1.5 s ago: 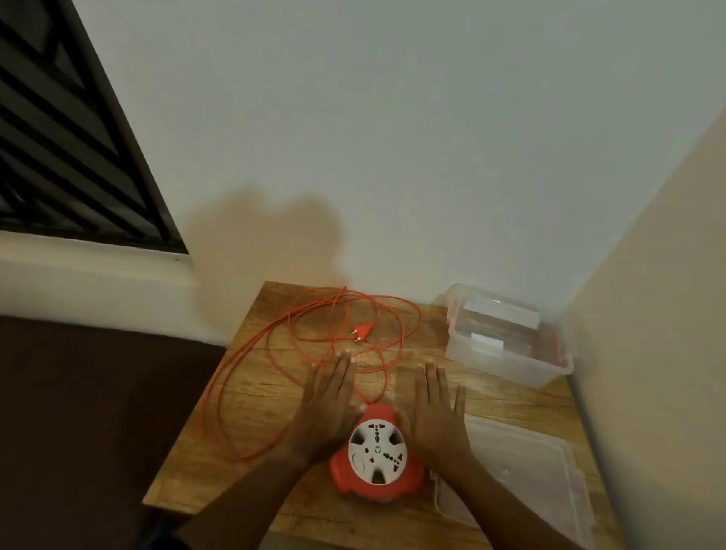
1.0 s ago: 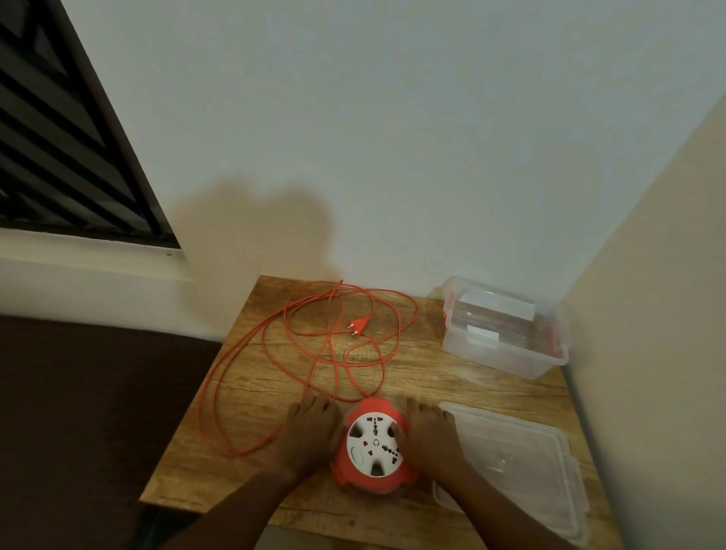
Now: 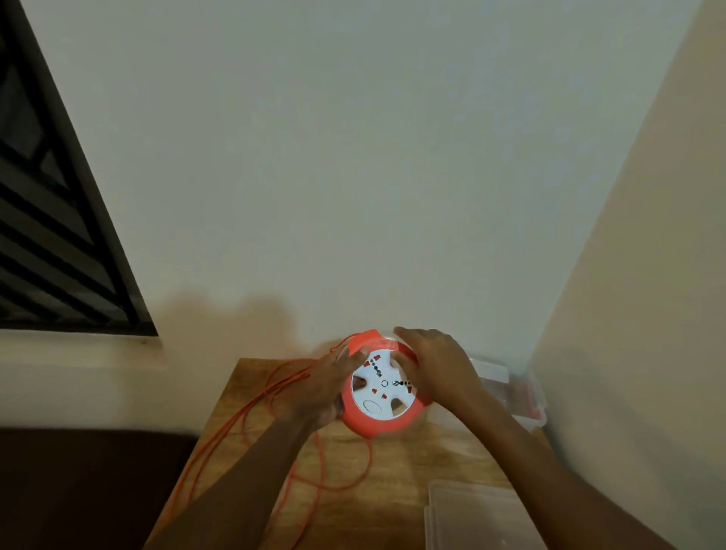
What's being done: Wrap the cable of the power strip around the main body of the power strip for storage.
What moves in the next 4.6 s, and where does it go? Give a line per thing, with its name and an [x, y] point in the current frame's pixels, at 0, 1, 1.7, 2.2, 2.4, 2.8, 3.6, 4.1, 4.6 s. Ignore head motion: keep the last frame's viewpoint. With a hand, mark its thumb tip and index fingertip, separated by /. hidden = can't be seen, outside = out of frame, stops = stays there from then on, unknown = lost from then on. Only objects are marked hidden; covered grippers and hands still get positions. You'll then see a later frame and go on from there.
orange and white power strip reel with cable: [383, 384] [405, 339] [368, 319] [375, 312] [375, 308] [372, 320] [387, 345] [380, 346] [375, 346]
left hand: [373, 352]/[375, 347] [381, 300]/[386, 302] [347, 283]/[357, 288] [359, 277]/[367, 282] [357, 272]/[362, 281] [351, 287]/[359, 299] [374, 307]/[380, 318] stops
right hand: [395, 351]/[396, 328] [389, 362]/[381, 312] [375, 359]/[355, 330] [361, 323]/[366, 283] [366, 305]/[387, 280] [376, 340]/[367, 318] [401, 379]/[374, 364] [382, 370]/[358, 334] [377, 370]/[362, 324]

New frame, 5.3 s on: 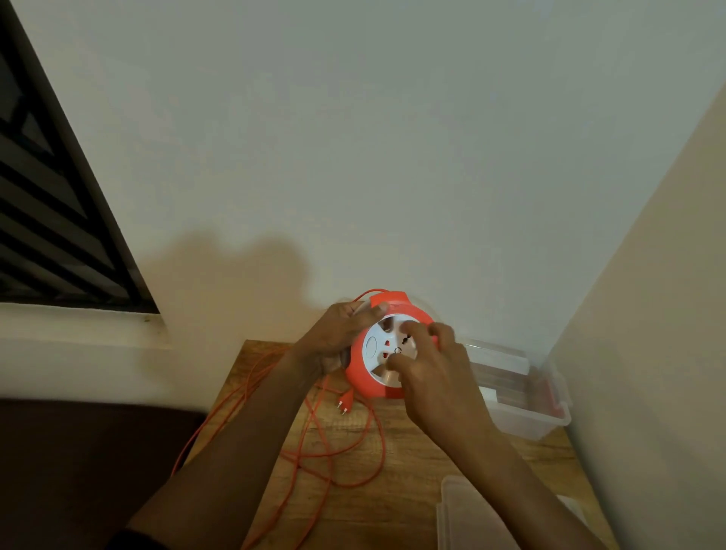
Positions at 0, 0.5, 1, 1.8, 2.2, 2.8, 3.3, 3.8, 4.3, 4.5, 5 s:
orange and white power strip reel with cable: [391, 346] [398, 348] [411, 339] [396, 350] [401, 347] [401, 335] [409, 340] [418, 336] [408, 339] [406, 342] [412, 329]
left hand: [390, 303]/[397, 316] [395, 307]/[400, 320] [389, 299]/[403, 307] [386, 308]/[397, 315] [390, 307]/[399, 314] [386, 296]/[396, 301] [393, 300]/[401, 304] [407, 297]/[403, 314] [391, 299]/[401, 304] [387, 300]/[399, 305] [389, 293]/[397, 296]
right hand: [417, 391]/[395, 367] [402, 374]/[384, 327] [410, 365]/[416, 325] [400, 397]/[384, 352] [387, 367]/[385, 318] [416, 363]/[413, 330] [408, 371]/[396, 323] [397, 331]/[435, 313] [411, 368]/[385, 326] [409, 367]/[379, 327] [408, 317]/[427, 300]

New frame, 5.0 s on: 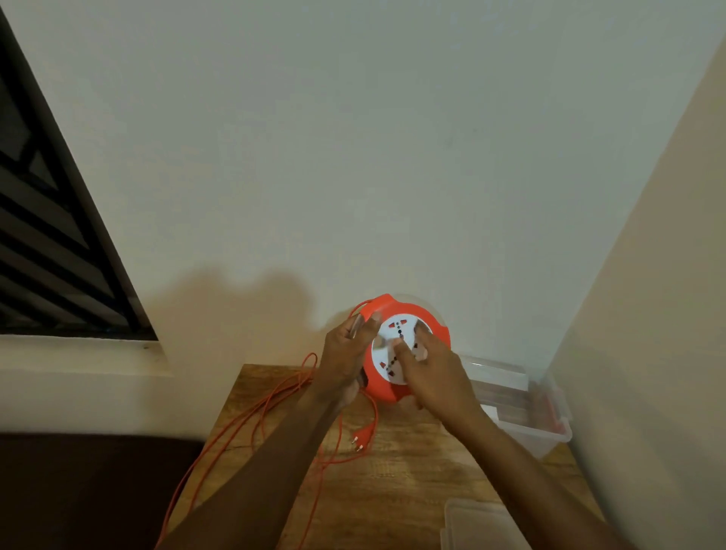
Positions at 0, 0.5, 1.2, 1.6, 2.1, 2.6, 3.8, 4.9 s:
orange and white power strip reel with cable: [404, 348] [402, 354] [397, 355] [394, 351] [390, 371] [390, 370] [391, 371] [383, 383]
left hand: [380, 313]/[389, 316] [378, 315]/[390, 318] [382, 316]/[389, 321] [370, 314]/[379, 321] [377, 329]/[386, 341] [380, 329]/[386, 337] [371, 326]/[380, 336] [371, 337]/[383, 341]
right hand: [399, 336]/[418, 319] [404, 393]/[381, 365] [392, 385]/[388, 322] [375, 379]/[400, 335] [411, 409]/[382, 390] [402, 402]/[372, 383] [402, 414]/[376, 388] [388, 439]/[368, 378]

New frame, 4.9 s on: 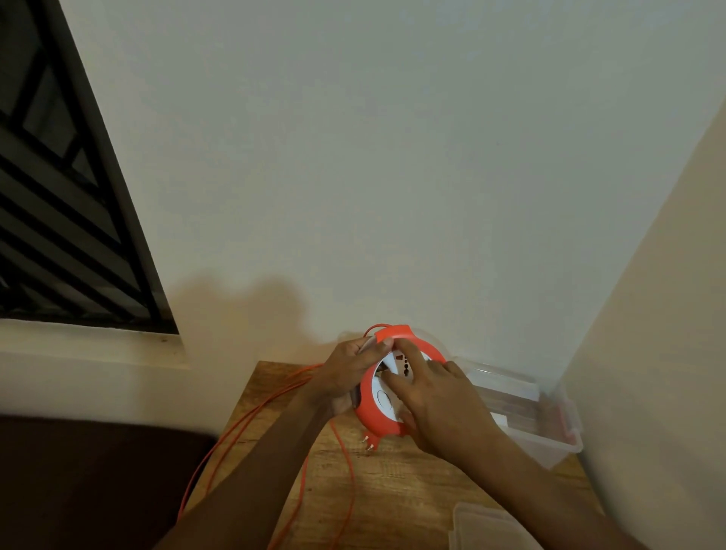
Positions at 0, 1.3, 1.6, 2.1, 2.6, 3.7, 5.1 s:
orange and white power strip reel with cable: [403, 380] [409, 363] [404, 372] [388, 381] [392, 374] [375, 375] [389, 376]
left hand: [394, 335]/[404, 340] [387, 324]/[393, 329] [383, 334]/[391, 340] [380, 339]/[386, 345] [373, 335]/[381, 339] [360, 335]/[365, 335] [369, 336]/[376, 336]
right hand: [406, 434]/[388, 375] [414, 351]/[425, 342] [419, 406]/[396, 381] [408, 415]/[373, 394] [396, 403]/[374, 342] [375, 412]/[358, 357] [409, 413]/[394, 384]

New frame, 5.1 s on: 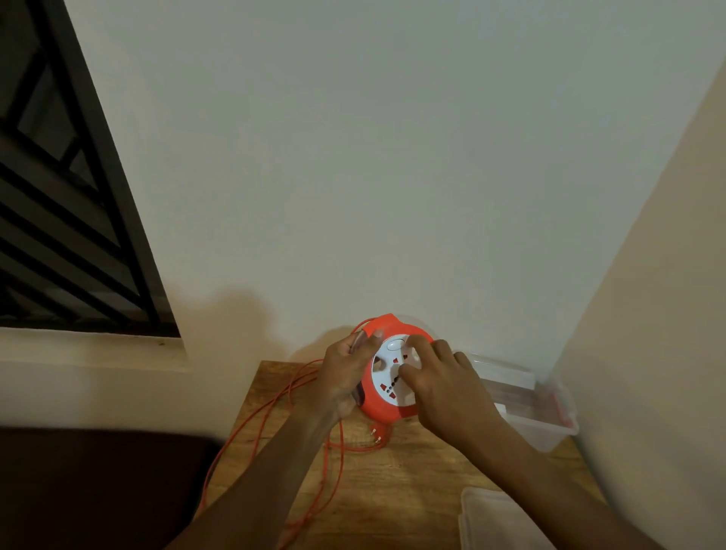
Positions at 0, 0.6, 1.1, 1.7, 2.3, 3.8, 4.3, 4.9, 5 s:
orange and white power strip reel with cable: [402, 369] [392, 386] [409, 370] [408, 366] [403, 371] [408, 397] [409, 379] [413, 368] [411, 361]
left hand: [382, 331]/[387, 331] [388, 345]/[392, 348] [400, 333]/[394, 326] [394, 331]/[393, 346] [387, 334]/[395, 340] [412, 355]/[415, 358] [406, 339]/[407, 345] [392, 334]/[396, 343] [391, 329]/[393, 337]
right hand: [422, 402]/[407, 376] [418, 436]/[403, 418] [403, 397]/[398, 346] [420, 390]/[412, 364] [403, 412]/[385, 367] [425, 438]/[388, 393] [426, 408]/[411, 355] [411, 384]/[418, 370] [415, 387]/[410, 369]

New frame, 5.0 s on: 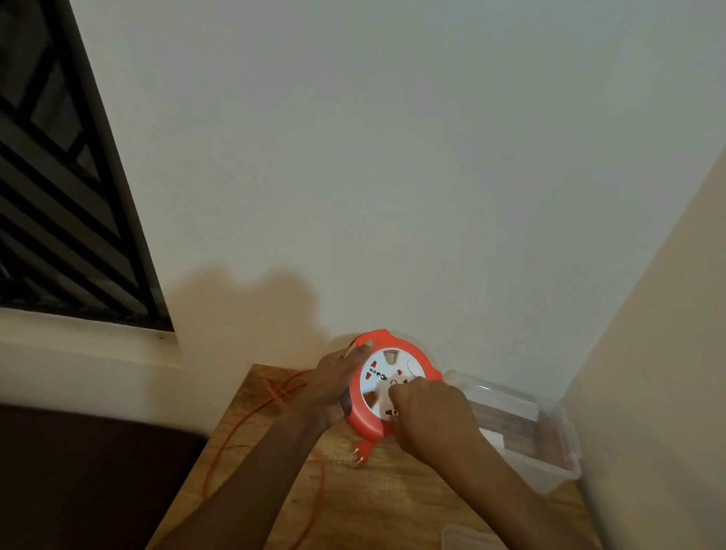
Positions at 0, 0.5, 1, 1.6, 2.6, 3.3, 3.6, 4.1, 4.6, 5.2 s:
orange and white power strip reel with cable: [392, 383] [376, 406] [377, 406] [378, 399] [369, 394] [378, 385] [374, 395] [373, 399] [391, 383] [392, 409]
left hand: [375, 347]/[377, 355] [370, 360]/[376, 366] [376, 362]/[378, 360] [362, 357]/[371, 362] [360, 352]/[368, 353] [353, 346]/[358, 351] [355, 353]/[361, 356] [362, 355]/[367, 357] [375, 346]/[379, 350] [386, 368]/[392, 369]
right hand: [392, 414]/[390, 392] [392, 432]/[363, 415] [382, 436]/[355, 388] [384, 421]/[377, 383] [370, 429]/[348, 377] [362, 409]/[392, 368] [372, 428]/[351, 384] [386, 441]/[358, 410] [388, 408]/[392, 350] [388, 360]/[391, 349]

